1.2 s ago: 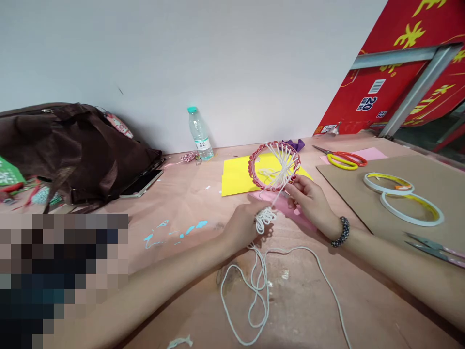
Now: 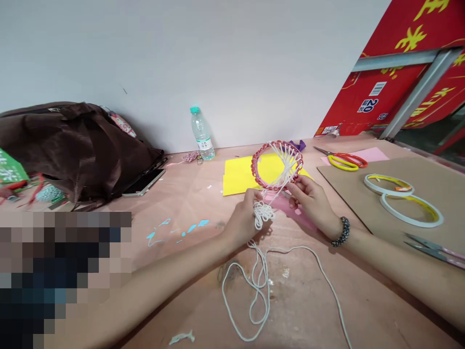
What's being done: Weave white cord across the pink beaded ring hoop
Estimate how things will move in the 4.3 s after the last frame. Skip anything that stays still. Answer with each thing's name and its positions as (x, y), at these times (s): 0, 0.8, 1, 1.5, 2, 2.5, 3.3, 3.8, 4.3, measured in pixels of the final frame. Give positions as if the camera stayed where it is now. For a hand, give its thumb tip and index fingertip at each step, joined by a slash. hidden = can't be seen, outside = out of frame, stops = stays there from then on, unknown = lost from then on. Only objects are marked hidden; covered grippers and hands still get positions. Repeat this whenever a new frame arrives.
pink beaded ring hoop: (277, 165) (277, 165) (278, 165) (277, 165) (277, 165) (277, 166) (270, 170) (291, 155) (319, 136)
white cord bundle: (262, 214) (269, 252) (272, 269) (271, 252) (255, 218) (272, 257) (250, 212) (237, 202) (239, 229)
left hand: (271, 220)/(268, 207) (285, 236)/(283, 234) (293, 256)/(279, 250) (284, 232)/(282, 232) (271, 214)/(260, 218) (288, 241)/(285, 238) (271, 208)/(261, 209) (259, 195)/(251, 195) (242, 213)/(257, 231)
right hand: (287, 183)/(287, 185) (287, 183)/(288, 185) (287, 183)/(288, 185) (286, 183)/(287, 185) (287, 183)/(288, 185) (287, 183)/(288, 185) (286, 185)/(286, 182) (301, 172)/(300, 173) (322, 159)/(322, 160)

